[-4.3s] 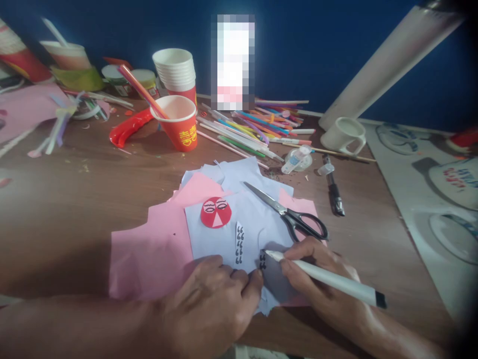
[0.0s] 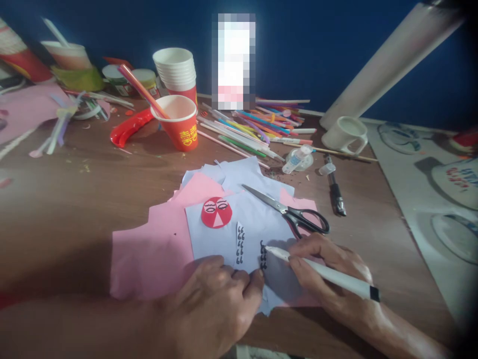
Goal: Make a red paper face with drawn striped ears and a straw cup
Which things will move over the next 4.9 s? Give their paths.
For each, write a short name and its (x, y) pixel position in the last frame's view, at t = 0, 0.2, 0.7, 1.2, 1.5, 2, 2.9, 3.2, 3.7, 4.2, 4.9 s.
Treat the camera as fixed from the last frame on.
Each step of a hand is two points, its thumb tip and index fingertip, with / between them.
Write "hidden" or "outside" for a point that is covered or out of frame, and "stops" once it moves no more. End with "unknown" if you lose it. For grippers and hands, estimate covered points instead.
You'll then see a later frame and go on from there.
left hand: (242, 295)/(260, 279) (242, 297)/(258, 281) (242, 296)/(257, 282) (241, 295)/(259, 282) (240, 293)/(260, 280) (243, 287)/(251, 290) (246, 291)/(253, 285) (246, 292)/(255, 286) (248, 291)/(256, 281) (248, 292)/(256, 282) (243, 287)/(251, 287)

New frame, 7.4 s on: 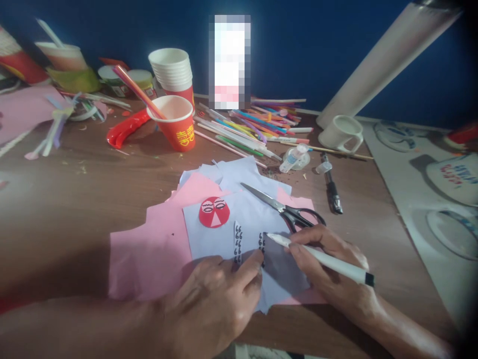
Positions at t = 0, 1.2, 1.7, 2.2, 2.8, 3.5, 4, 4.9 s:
white marker pen: (320, 257) (329, 260) (327, 248) (328, 248) (342, 245) (339, 244) (355, 261) (337, 278)
black marker cap: hidden hidden hidden hidden hidden (215, 210) (211, 207) (209, 189)
left hand: (244, 290)/(250, 288) (244, 293)/(251, 289) (244, 290)/(250, 285) (251, 285)/(260, 282) (243, 252)/(249, 254) (225, 217)/(232, 204) (214, 214)/(230, 215) (212, 204)/(222, 196)
right hand: (295, 244)/(295, 252) (300, 246)/(298, 250) (298, 240)/(299, 230) (298, 242)/(298, 233) (310, 230)/(307, 223) (309, 234)/(306, 216) (358, 263)/(304, 235) (316, 272)/(297, 270)

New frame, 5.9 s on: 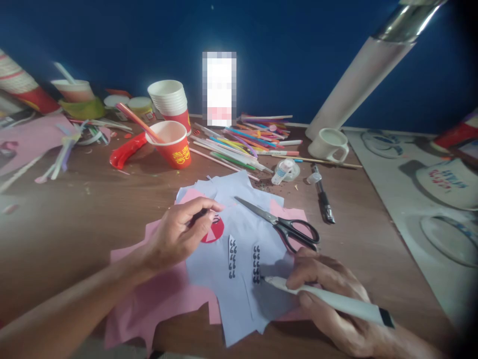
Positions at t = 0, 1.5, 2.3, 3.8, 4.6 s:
white marker pen: (327, 298) (300, 300) (302, 292) (287, 269) (286, 273)
black marker cap: (202, 213) (213, 214) (223, 228) hidden hidden
left hand: (212, 214)/(221, 213) (214, 218)/(228, 212) (219, 225)/(229, 227) (215, 275)/(223, 277) (218, 275)/(220, 281)
right hand: (305, 290)/(296, 297) (289, 308)/(271, 281) (295, 299)/(277, 281) (257, 260)/(259, 268) (255, 260)/(258, 268)

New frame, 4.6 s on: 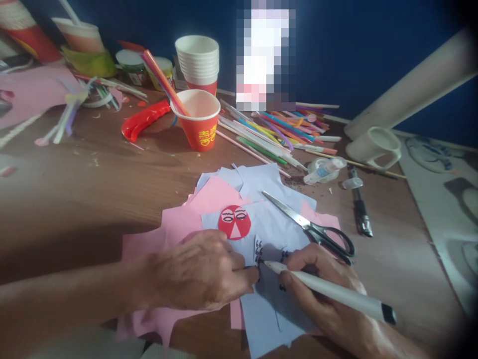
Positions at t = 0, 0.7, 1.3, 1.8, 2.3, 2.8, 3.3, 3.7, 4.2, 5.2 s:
white marker pen: (329, 289) (336, 282) (370, 296) (370, 296) (347, 312) (322, 314) (322, 333) (300, 348) (297, 347) (364, 258)
black marker cap: hidden hidden (216, 234) (232, 231) (247, 248) (253, 262) (253, 275) (261, 299) (266, 305) (323, 192)
left hand: (242, 276)/(242, 282) (246, 282)/(244, 280) (229, 206)/(234, 228) (239, 212)/(237, 222) (250, 233)/(251, 241) (256, 252)/(255, 251) (261, 248)/(263, 270) (267, 267)/(272, 288) (273, 271)/(280, 279) (236, 217)/(241, 222)
right hand: (287, 267)/(290, 276) (293, 266)/(295, 271) (316, 270)/(316, 266) (352, 280)/(327, 276) (323, 311)/(322, 297) (301, 309)/(293, 293) (299, 323)/(287, 309) outside/(272, 357) outside (329, 256)/(322, 231)

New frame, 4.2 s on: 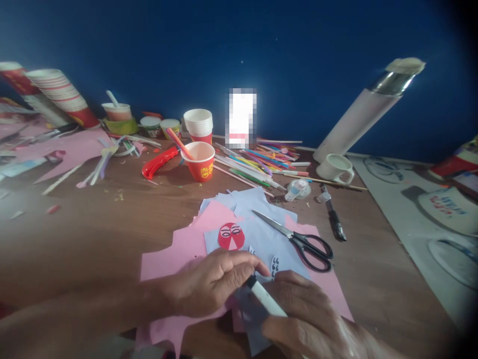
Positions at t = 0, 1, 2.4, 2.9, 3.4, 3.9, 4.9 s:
white marker pen: (272, 306) (319, 248) (282, 233) (284, 231) (284, 238) stops
black marker cap: (251, 281) (286, 204) (268, 220) (271, 219) (269, 231) stops
paper strip with black marks: (251, 250) (251, 250) (255, 272) (264, 266) (273, 272) (284, 276) (257, 227)
left hand: (256, 262)/(268, 275) (231, 229)/(236, 234) (255, 251)/(248, 257) (263, 245)/(254, 251) (266, 250)/(259, 255) (274, 237)/(270, 254) (254, 217)/(247, 225)
right hand: (279, 335)/(267, 333) (302, 253)/(291, 233) (283, 254)/(275, 249) (287, 248)/(277, 245) (290, 261)/(281, 261) (287, 269)/(290, 286) (295, 247)/(290, 248)

